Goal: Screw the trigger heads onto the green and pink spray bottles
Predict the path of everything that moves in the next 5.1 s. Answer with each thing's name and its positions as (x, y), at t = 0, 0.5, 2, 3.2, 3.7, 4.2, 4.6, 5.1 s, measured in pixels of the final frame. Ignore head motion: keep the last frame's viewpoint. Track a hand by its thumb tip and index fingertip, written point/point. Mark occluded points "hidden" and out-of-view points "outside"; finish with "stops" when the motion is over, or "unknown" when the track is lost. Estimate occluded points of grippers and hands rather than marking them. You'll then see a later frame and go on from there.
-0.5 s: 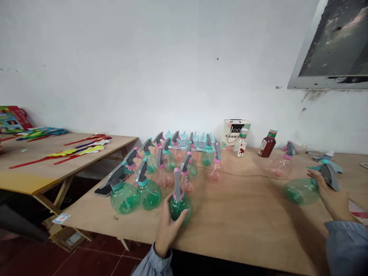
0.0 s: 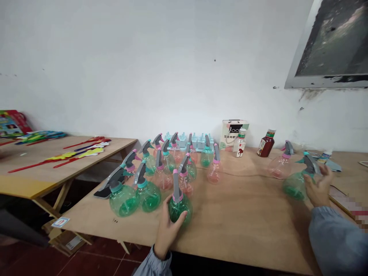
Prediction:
pink spray bottle: (214, 170) (214, 170) (240, 194) (313, 221) (325, 211) (320, 213) stops
green spray bottle with teal collar: (206, 156) (206, 156) (206, 156) (206, 156) (206, 156) (206, 156) (206, 156) (229, 191)
right hand: (303, 168)/(313, 168) (268, 177)/(275, 174) (248, 167)/(239, 166) (312, 183)/(306, 180) (334, 196)/(334, 191) (239, 161)/(242, 155) (201, 145)/(210, 140) (231, 166)/(228, 167)

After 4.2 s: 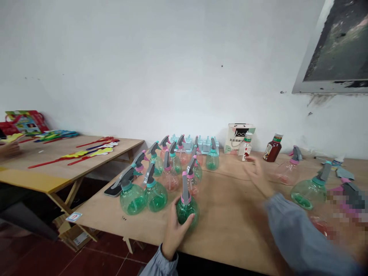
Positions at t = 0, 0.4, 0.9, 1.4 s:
green spray bottle with teal collar: (212, 159) (211, 158) (235, 194) (235, 204)
right hand: (244, 164)/(248, 158) (206, 147)/(216, 142) (237, 169)/(233, 170) (242, 176)/(236, 175)

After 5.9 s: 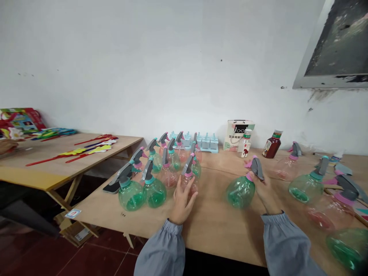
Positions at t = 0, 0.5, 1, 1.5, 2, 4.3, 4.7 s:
green spray bottle with pink collar: (241, 190) (253, 172) (261, 161) stops
pink spray bottle: (188, 182) (188, 183) (190, 184) (214, 191) (238, 189) hidden (276, 174)
green spray bottle with teal collar: (195, 167) (195, 167) (195, 167) (195, 167) (193, 163) (199, 167) (210, 174)
left hand: (194, 192)/(193, 178) (194, 192)/(194, 178) (195, 195)/(195, 179) (218, 209)/(221, 188) (199, 165)/(186, 153) (205, 173)/(196, 160) (214, 180)/(207, 166)

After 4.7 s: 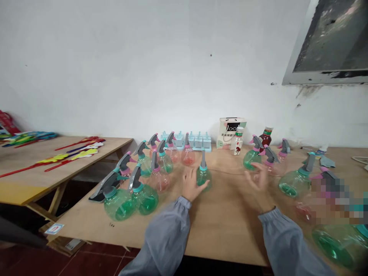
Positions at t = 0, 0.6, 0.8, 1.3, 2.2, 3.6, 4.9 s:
green spray bottle with teal collar: (203, 175) (227, 196) (229, 200) (232, 207) (228, 208) (274, 194) (274, 194)
pink spray bottle: (187, 154) (187, 152) (187, 151) (198, 175) (198, 175) (206, 178) (224, 204)
green spray bottle with teal collar: (145, 197) (145, 197) (145, 197) (145, 197) (145, 197) (145, 197) (185, 199)
left hand: (207, 180)/(199, 167) (197, 155)/(195, 148) (195, 152)/(195, 147) (204, 180)/(204, 169) (204, 181)/(205, 169) (215, 190)/(215, 175) (188, 188)/(178, 176)
right hand: (237, 173)/(243, 162) (232, 170)/(225, 169) (236, 169)/(223, 169) (239, 170)/(228, 175) (235, 176)/(228, 177) unknown

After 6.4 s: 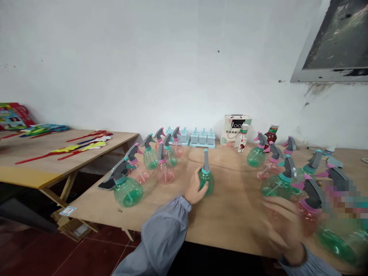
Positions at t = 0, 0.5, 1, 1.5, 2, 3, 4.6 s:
green spray bottle with teal collar: (206, 179) (223, 189) (225, 194) (223, 198) (217, 187) (235, 153) (233, 151)
pink spray bottle: (165, 170) (165, 170) (165, 170) (174, 169) (174, 169) (180, 169) (216, 189)
green spray bottle with teal collar: (170, 155) (170, 155) (170, 155) (170, 155) (170, 155) (170, 155) (187, 165)
left hand: (207, 183)/(202, 167) (179, 169)/(169, 161) (174, 168)/(159, 160) (181, 169)/(171, 160) (182, 170)/(172, 160) (187, 171)/(177, 161) (192, 165)/(182, 154)
right hand: (245, 203)/(247, 189) (226, 166)/(218, 165) (232, 166)/(221, 167) (230, 168)/(219, 165) (224, 166)/(222, 166) (233, 148)/(240, 146) (219, 162)/(219, 164)

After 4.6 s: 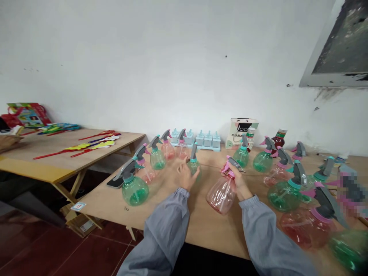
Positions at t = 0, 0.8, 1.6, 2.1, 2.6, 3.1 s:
pink spray bottle: (223, 192) (242, 176) (249, 168) stops
green spray bottle with teal collar: (193, 166) (193, 166) (197, 167) (226, 194) (223, 195) (220, 204)
left hand: (197, 167)/(188, 156) (198, 167)/(189, 156) (201, 172)/(193, 158) (205, 172)/(203, 165) (188, 148)/(185, 140) (193, 159)/(194, 149)
right hand: (226, 164)/(225, 167) (238, 159)/(240, 162) (235, 164)/(250, 159) (226, 172)/(222, 167) (235, 168)/(223, 164) (229, 172)/(218, 166)

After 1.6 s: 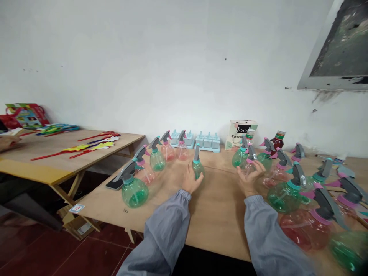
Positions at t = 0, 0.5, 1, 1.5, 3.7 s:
green spray bottle with teal collar: (197, 169) (226, 196) (223, 197) (220, 206) (254, 189)
pink spray bottle: (182, 150) (182, 150) (181, 148) (187, 155) (209, 177)
left hand: (201, 173)/(193, 160) (205, 174)/(203, 166) (188, 150)/(185, 141) (193, 160)/(193, 151) (212, 195)/(215, 188)
right hand: (235, 165)/(249, 161) (226, 174)/(222, 169) (235, 170)/(223, 166) (229, 173)/(218, 168) (205, 171)/(208, 164)

